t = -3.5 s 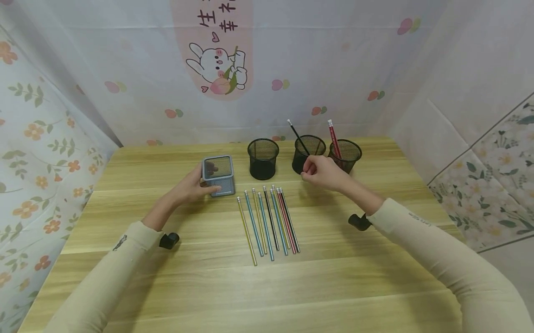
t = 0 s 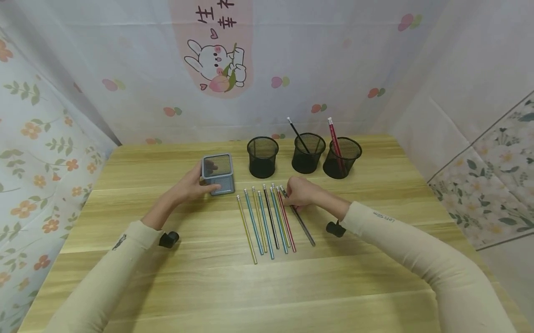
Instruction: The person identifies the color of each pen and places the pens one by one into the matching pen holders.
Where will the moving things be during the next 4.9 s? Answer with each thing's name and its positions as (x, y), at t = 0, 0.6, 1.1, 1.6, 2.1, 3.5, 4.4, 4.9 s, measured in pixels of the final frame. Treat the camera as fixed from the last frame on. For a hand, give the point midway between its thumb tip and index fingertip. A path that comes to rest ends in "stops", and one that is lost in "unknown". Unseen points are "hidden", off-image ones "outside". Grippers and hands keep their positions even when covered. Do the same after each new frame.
black pencil: (299, 217) (301, 197) (306, 170) (308, 158) (309, 136) (307, 141) (301, 146) (300, 143)
right hand: (291, 203) (296, 181) (303, 156) (305, 144) (309, 123) (306, 129) (301, 141) (301, 146)

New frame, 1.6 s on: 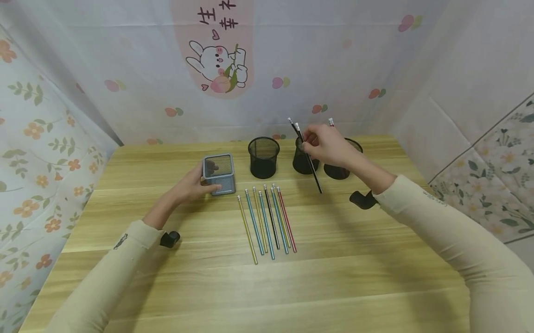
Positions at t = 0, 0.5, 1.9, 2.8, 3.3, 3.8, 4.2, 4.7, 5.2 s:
black pencil: (309, 158) (310, 136) (308, 141) (302, 147) stops
right hand: (306, 144) (310, 123) (307, 130) (302, 141) (302, 147) (297, 152) (291, 166) (287, 191) (286, 200)

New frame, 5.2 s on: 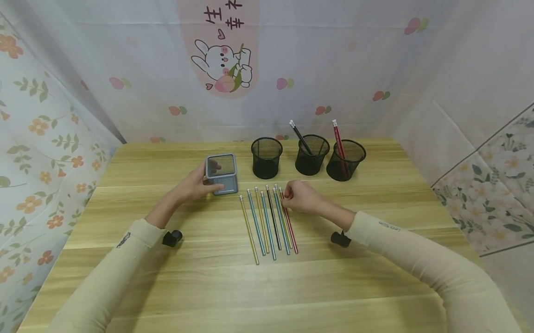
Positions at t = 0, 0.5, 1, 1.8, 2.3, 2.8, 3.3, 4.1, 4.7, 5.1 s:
red pencil: (289, 221) (293, 220) (294, 219) (296, 219) (301, 217) (306, 211) (310, 203) (322, 174) (338, 138) (346, 130)
right hand: (288, 201) (290, 206) (290, 206) (291, 205) (294, 202) (298, 196) (302, 186) (316, 158) (337, 121) (348, 110)

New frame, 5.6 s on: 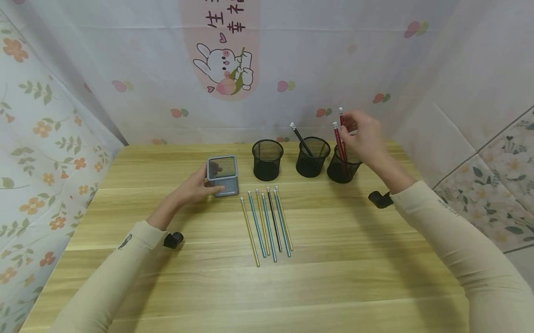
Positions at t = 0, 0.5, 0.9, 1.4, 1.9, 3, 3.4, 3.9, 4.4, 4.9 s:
red pencil: (344, 142) (339, 150) stops
right hand: (346, 123) (337, 139) (338, 143) (340, 143) (338, 142) (304, 169) (297, 180) (288, 196) (285, 204) (287, 205)

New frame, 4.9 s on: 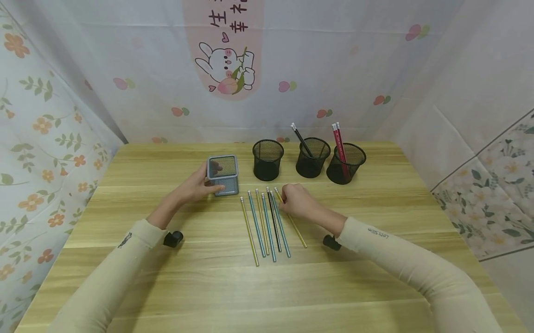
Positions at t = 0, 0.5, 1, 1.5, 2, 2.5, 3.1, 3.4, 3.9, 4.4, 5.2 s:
yellow pencil: (290, 217) (292, 218) (294, 217) (299, 211) (301, 199) (302, 177) (300, 146) (299, 137) (292, 134) (283, 146) (275, 158)
right hand: (287, 205) (287, 205) (287, 206) (291, 200) (295, 185) (299, 167) (305, 137) (305, 127) (302, 124) (294, 135) (286, 158)

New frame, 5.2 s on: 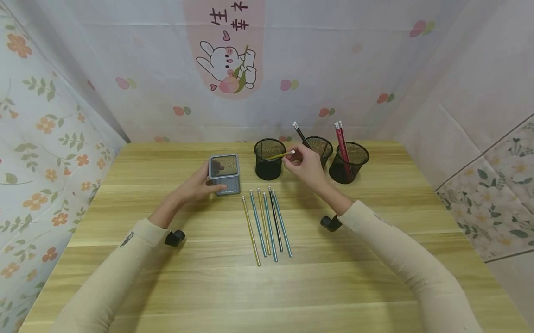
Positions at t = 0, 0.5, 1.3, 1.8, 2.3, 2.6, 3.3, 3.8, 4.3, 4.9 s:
blue pencil: (282, 223) (282, 223) (283, 223) (290, 221) (291, 221) (293, 222) (299, 221) (298, 221) (301, 218) (295, 199)
right hand: (288, 157) (286, 177) (280, 200) (281, 203) (281, 203) (282, 204) (287, 205) (287, 205) (289, 200) (288, 180)

